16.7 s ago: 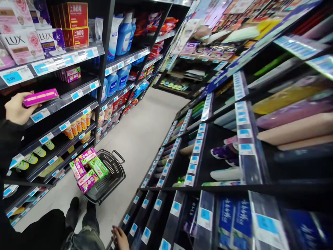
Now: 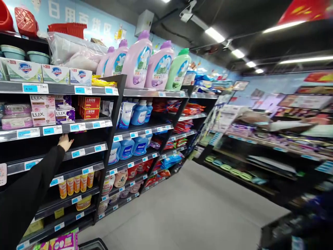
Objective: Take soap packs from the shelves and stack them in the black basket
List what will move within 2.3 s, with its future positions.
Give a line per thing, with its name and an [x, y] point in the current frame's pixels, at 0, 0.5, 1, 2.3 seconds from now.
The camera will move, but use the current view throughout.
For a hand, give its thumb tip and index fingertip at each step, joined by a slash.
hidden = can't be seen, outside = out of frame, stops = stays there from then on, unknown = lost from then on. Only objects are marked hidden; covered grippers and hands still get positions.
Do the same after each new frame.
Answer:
magenta soap pack: hidden hidden [86, 135] outside

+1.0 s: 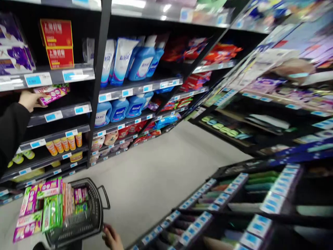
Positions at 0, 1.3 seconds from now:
magenta soap pack: [53, 93] [91, 226]
left hand: [47, 92]/[43, 94] [65, 243]/[64, 211]

